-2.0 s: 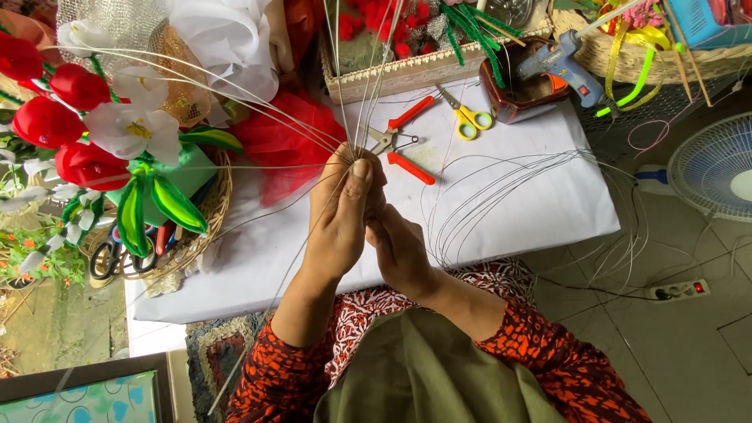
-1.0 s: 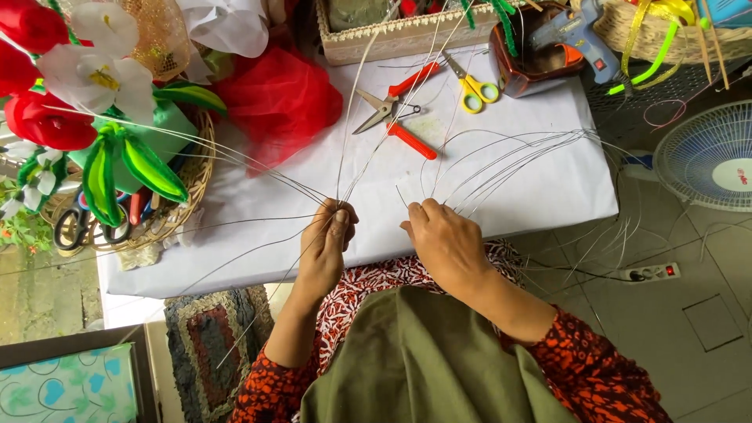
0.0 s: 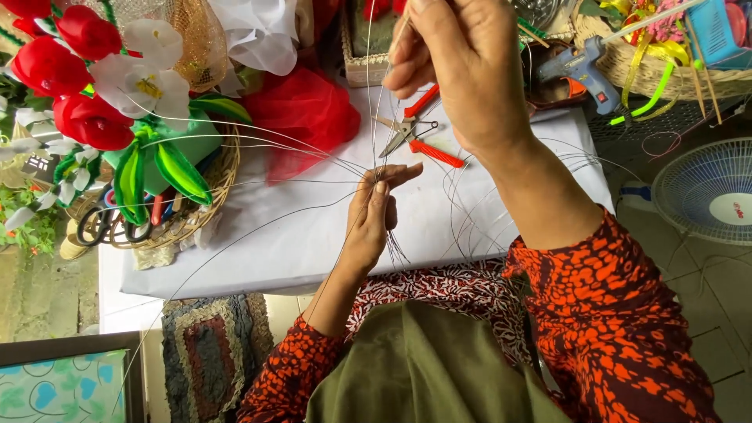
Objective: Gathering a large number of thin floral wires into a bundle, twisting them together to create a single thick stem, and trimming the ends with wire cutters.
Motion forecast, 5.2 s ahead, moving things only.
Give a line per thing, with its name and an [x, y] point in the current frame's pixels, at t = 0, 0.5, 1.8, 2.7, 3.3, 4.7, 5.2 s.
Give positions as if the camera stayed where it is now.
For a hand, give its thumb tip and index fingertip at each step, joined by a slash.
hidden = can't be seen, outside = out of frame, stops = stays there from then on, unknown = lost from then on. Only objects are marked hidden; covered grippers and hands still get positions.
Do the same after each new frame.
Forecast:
bundle of thin floral wires: [375, 176] [403, 178] [350, 156] [358, 175] [388, 186] [375, 183] [395, 199]
red-handled wire cutters: [410, 130] [410, 130] [410, 130] [410, 144] [493, 92] [451, 265] [446, 260]
left hand: [382, 183]/[401, 175] [411, 183]/[435, 179] [359, 162]/[376, 167] [365, 180]/[380, 188] [398, 195]/[407, 208] [382, 189]/[398, 196] [401, 209]/[406, 225]
right hand: outside/[396, 46] outside [429, 178]/[424, 202] [428, 172]/[407, 129] [496, 139]/[509, 88] [445, 281]/[429, 277] [438, 278]/[428, 277]

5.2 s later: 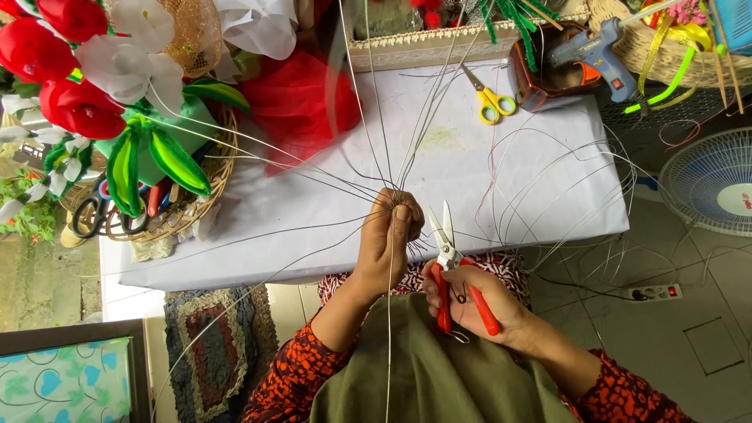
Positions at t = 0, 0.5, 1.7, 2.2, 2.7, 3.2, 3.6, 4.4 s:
bundle of thin floral wires: [397, 196] [378, 200] [282, 212] [281, 209] [283, 206] [288, 206] [297, 205] [312, 197]
red-handled wire cutters: [450, 260] [444, 262] [418, 243] [418, 133] [402, 126] [409, 123] stops
thin pink thread: [489, 179] [489, 179] [489, 179] [489, 179] [489, 179] [489, 179] [489, 179] [522, 142]
left hand: [404, 207]/[409, 224] [387, 210]/[403, 219] [292, 222]/[310, 224] [292, 216]/[313, 221] [293, 215]/[313, 220] [302, 212]/[314, 222] [312, 209]/[322, 220] [317, 203]/[339, 210]
right hand: [441, 275]/[430, 275] [437, 286]/[421, 271] [411, 268]/[399, 254] [408, 157]/[424, 129] [388, 143]/[405, 103] [555, 191]/[556, 198] [544, 80]/[545, 19] [537, 190]/[534, 197]

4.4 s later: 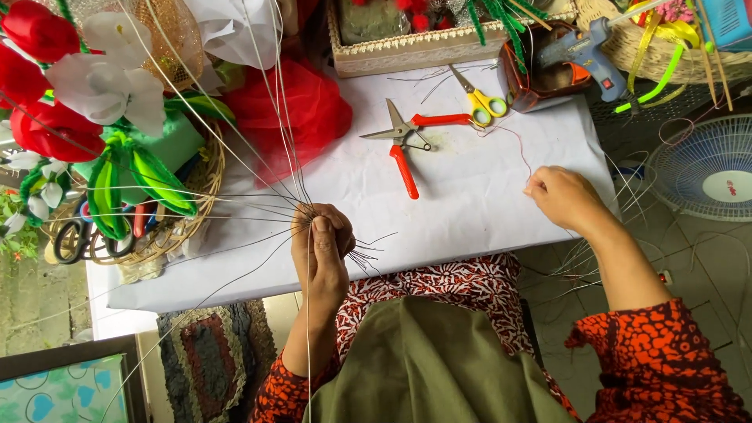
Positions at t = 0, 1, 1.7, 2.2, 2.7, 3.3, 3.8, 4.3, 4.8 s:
bundle of thin floral wires: [310, 213] [326, 216] [350, 193] [390, 206] [413, 205] [411, 194] [408, 174] [397, 156] [391, 153]
thin pink thread: [519, 143] [532, 135] [532, 135] [532, 135] [532, 135] [532, 135] [532, 135] [463, 173] [530, 147]
left hand: [316, 219]/[339, 225] [337, 223]/[349, 230] [360, 203]/[372, 216] [396, 215]/[410, 230] [423, 218]/[433, 234] [415, 201]/[422, 228] [413, 182]/[421, 204] [403, 165]/[412, 186] [396, 164]/[392, 191]
right hand: [535, 190]/[532, 197] [542, 176]/[546, 179] [550, 200]/[548, 209] [449, 198]/[440, 167] [384, 198]/[365, 133] [382, 180]/[366, 117] [461, 204]/[427, 116] [489, 194]/[499, 193] [531, 58]/[539, 59]

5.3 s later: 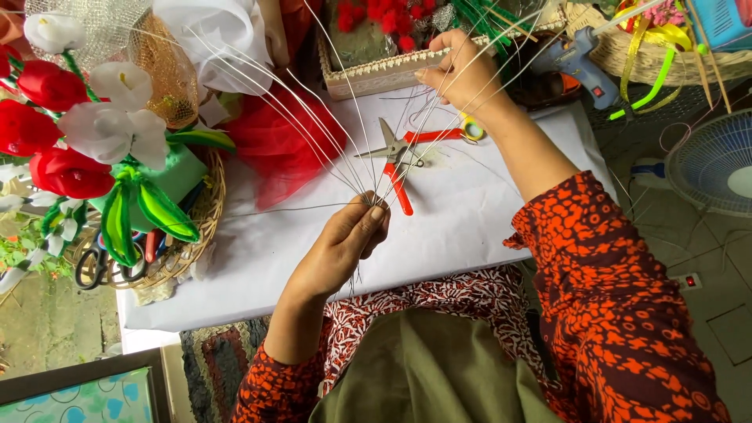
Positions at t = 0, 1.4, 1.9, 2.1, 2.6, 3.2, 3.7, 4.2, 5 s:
bundle of thin floral wires: [372, 200] [307, 247] [356, 199] [389, 198] [378, 204] [334, 149] [364, 143] [380, 142] [363, 146]
thin pink thread: [452, 123] [507, 140] [523, 160] [530, 169] stops
short binding wire: hidden hidden hidden hidden hidden [372, 165] [390, 173] [399, 163] [387, 169]
left hand: [380, 210]/[374, 234] [309, 264]/[306, 294] [357, 213]/[371, 235] [390, 208]/[401, 234] [382, 211]/[393, 237] [344, 157]/[367, 174] [368, 151]/[393, 137] [391, 150]/[410, 127] [383, 146]/[394, 150]
right hand: [420, 72]/[431, 52] [532, 153]/[533, 158] [470, 170]/[470, 158] [429, 186]/[404, 175] [350, 132]/[317, 155] [392, 169]/[386, 154] [384, 173]/[388, 170] [401, 166]/[401, 165] [391, 174]/[392, 185]

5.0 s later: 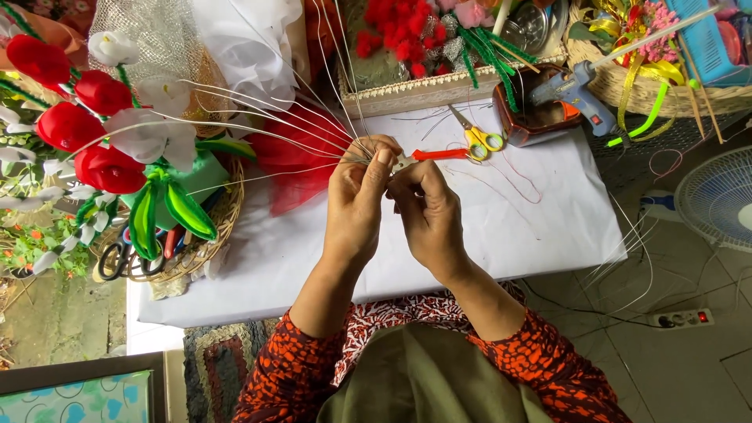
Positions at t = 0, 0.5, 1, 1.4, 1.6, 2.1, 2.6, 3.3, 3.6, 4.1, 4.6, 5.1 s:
bundle of thin floral wires: [370, 153] [374, 161] [364, 160] [372, 164] [375, 167] [374, 177] [368, 144] [363, 197] [372, 202] [363, 187] [368, 207] [372, 185]
short binding wire: [391, 176] [394, 177] [410, 182] [402, 197] [405, 196] [426, 197] [397, 190] [411, 215] [415, 200] [384, 239] [433, 216] [408, 237]
left hand: [388, 153]/[398, 158] [388, 163]/[397, 167] [380, 165]/[381, 176] [389, 170]/[388, 182] [391, 171]/[392, 185] [391, 182]/[402, 191] [384, 147]/[390, 146] [379, 203]/[390, 204] [386, 205]/[399, 204] [383, 191]/[391, 189] [388, 211]/[400, 215] [391, 188]/[398, 188]
right hand: [395, 180]/[396, 191] [401, 188]/[401, 196] [427, 195]/[423, 200] [412, 205]/[408, 209] [416, 201]/[412, 204] [450, 187]/[445, 189] [393, 221]/[372, 214] [449, 202]/[426, 208] [439, 176]/[425, 186] [390, 273]/[365, 277] [460, 184]/[451, 191] [406, 264]/[388, 268]

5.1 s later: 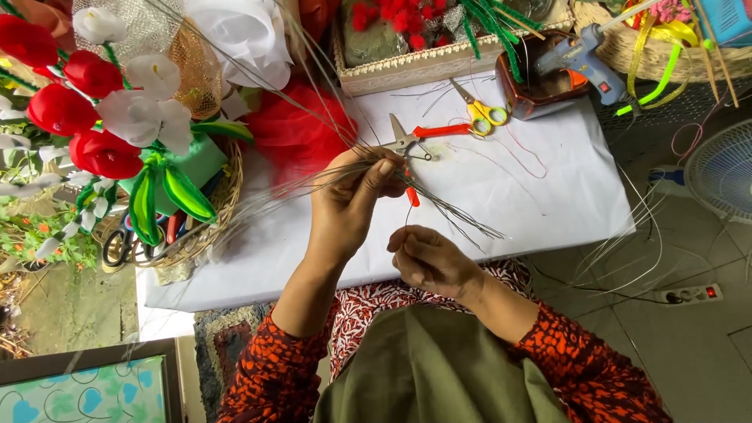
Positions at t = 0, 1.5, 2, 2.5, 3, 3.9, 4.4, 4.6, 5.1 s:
bundle of thin floral wires: [370, 157] [373, 170] [378, 157] [374, 150] [383, 151] [388, 170] [398, 163] [400, 162] [405, 164]
short binding wire: [409, 214] [438, 226] [420, 215] hidden hidden hidden hidden hidden hidden
left hand: [389, 160]/[397, 160] [393, 170]/[398, 170] [399, 165]/[407, 163] [394, 152]/[402, 159] [396, 152]/[413, 157] [409, 186]/[420, 175] [416, 176]/[420, 170] [421, 175]/[427, 167] [438, 175]/[444, 176]
right hand: [407, 241]/[390, 245] [468, 226]/[451, 230] [430, 222]/[419, 232] [432, 212]/[421, 220] [416, 210]/[410, 224] [419, 195]/[410, 203] [412, 218]/[432, 195] [422, 213]/[441, 185] [430, 210]/[411, 206]

